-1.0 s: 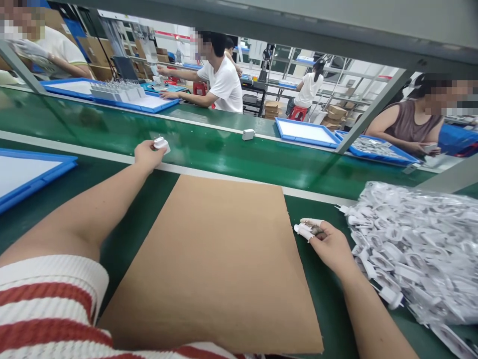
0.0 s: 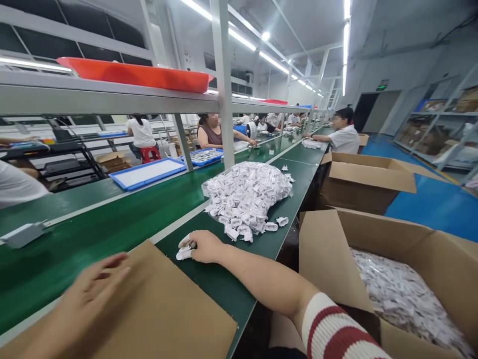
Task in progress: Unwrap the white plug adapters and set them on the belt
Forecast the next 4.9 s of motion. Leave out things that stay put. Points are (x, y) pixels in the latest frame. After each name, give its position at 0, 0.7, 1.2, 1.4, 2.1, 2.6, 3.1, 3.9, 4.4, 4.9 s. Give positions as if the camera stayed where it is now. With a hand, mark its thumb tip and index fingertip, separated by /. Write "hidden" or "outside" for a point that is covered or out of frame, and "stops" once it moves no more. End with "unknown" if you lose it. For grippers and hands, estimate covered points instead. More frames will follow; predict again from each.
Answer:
white two-pin plug cap: (184, 253) (176, 251) (176, 250) (176, 249) (184, 259) (188, 238) (170, 272) (168, 264) hidden hidden
white adapter housing: hidden (184, 199) (184, 199) (184, 199) (184, 199) (160, 248) (144, 292) (166, 270) (128, 261) (90, 252)
right hand: (187, 260)/(178, 250) (172, 257)/(176, 246) (175, 258)/(176, 243) (179, 253)/(178, 242) (190, 261)/(181, 255) (187, 239)/(189, 233) (181, 264)/(170, 263) (180, 268)/(170, 263) (198, 345)/(200, 326) (201, 337)/(210, 325)

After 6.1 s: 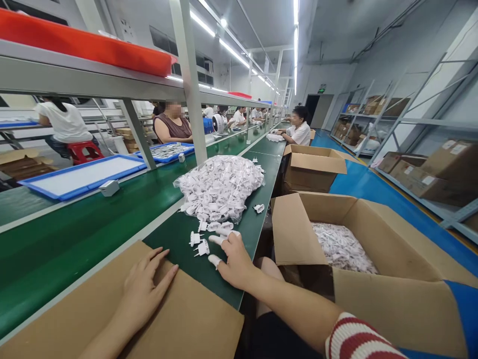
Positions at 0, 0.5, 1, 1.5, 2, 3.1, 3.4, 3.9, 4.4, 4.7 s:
white two-pin plug cap: (223, 231) (213, 250) (216, 252) (218, 250) stops
right hand: (210, 260)/(209, 240) (217, 262)/(204, 252) (222, 258)/(210, 241) (221, 255)/(213, 242) (221, 253)/(216, 239) (218, 252)/(214, 243) stops

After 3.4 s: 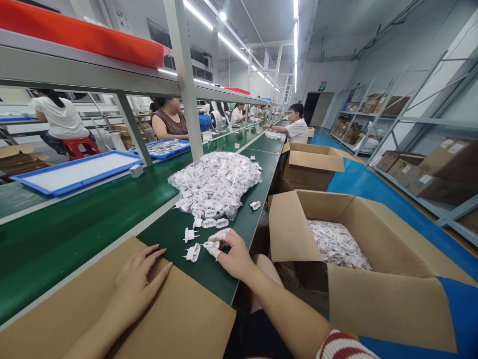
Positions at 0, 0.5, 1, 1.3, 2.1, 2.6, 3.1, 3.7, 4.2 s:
white two-pin plug cap: (212, 245) (212, 246) (212, 246) (212, 245) (213, 246) (215, 243) (223, 233) (191, 311) (150, 315)
white adapter housing: hidden (159, 191) (159, 191) (159, 191) (159, 191) (169, 210) (184, 237) (121, 346) (121, 346)
right hand: (211, 250)/(208, 242) (208, 252)/(208, 243) (209, 251)/(209, 242) (210, 250)/(209, 242) (208, 250)/(211, 242) (207, 246)/(209, 240) (221, 236)/(223, 230) (197, 310)/(190, 307) (171, 303)/(154, 312)

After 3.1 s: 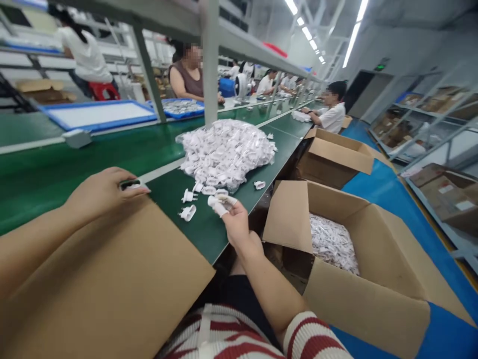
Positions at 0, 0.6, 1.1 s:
white two-pin plug cap: (216, 202) (171, 262) (133, 256)
white adapter housing: (133, 186) (83, 279) (96, 275)
left hand: (159, 190)/(145, 193) (154, 257)/(155, 243) (150, 260)/(157, 246)
right hand: (212, 205)/(217, 200) (176, 263)/(170, 259) (154, 251)/(136, 255)

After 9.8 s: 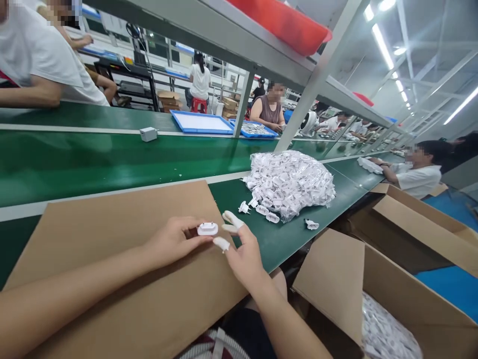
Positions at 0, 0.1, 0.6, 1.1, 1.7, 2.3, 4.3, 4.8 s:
white two-pin plug cap: (208, 227) (211, 221) (232, 235) (225, 234) (233, 253) (234, 258) (239, 288) (234, 279)
white adapter housing: (208, 230) (209, 223) (231, 224) (222, 224) (230, 239) (230, 244) (232, 266) (230, 269)
left hand: (212, 234)/(213, 230) (212, 230)/(217, 220) (216, 227)/(233, 215) (208, 228)/(226, 214) (212, 243)/(234, 231) (211, 249)/(236, 236) unknown
right hand: (220, 237)/(224, 214) (229, 239)/(233, 216) (239, 235)/(243, 216) (244, 237)/(246, 221) (172, 345)/(198, 343) outside/(183, 343) (225, 283)/(250, 267) (223, 285)/(245, 261)

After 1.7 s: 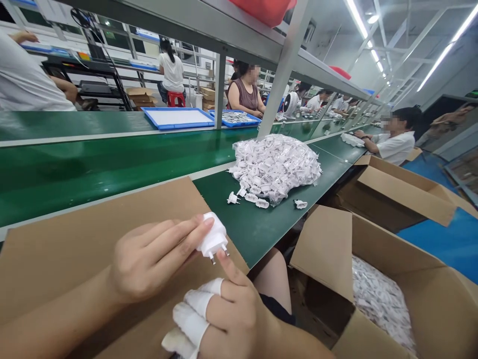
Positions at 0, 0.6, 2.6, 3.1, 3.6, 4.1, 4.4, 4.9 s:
white two-pin plug cap: (216, 248) (216, 253) (224, 281) (218, 273) (202, 267) (213, 263) (214, 270) (210, 268)
white adapter housing: (211, 234) (210, 240) (215, 261) (214, 265) (197, 259) (209, 257) (209, 262) (206, 264)
right hand: (163, 349)/(191, 341) outside/(178, 343) (211, 278)/(232, 259) (210, 281)/(226, 254) (195, 275)/(212, 247) (207, 270)/(219, 250) (203, 280)/(223, 254) (206, 275)/(217, 255)

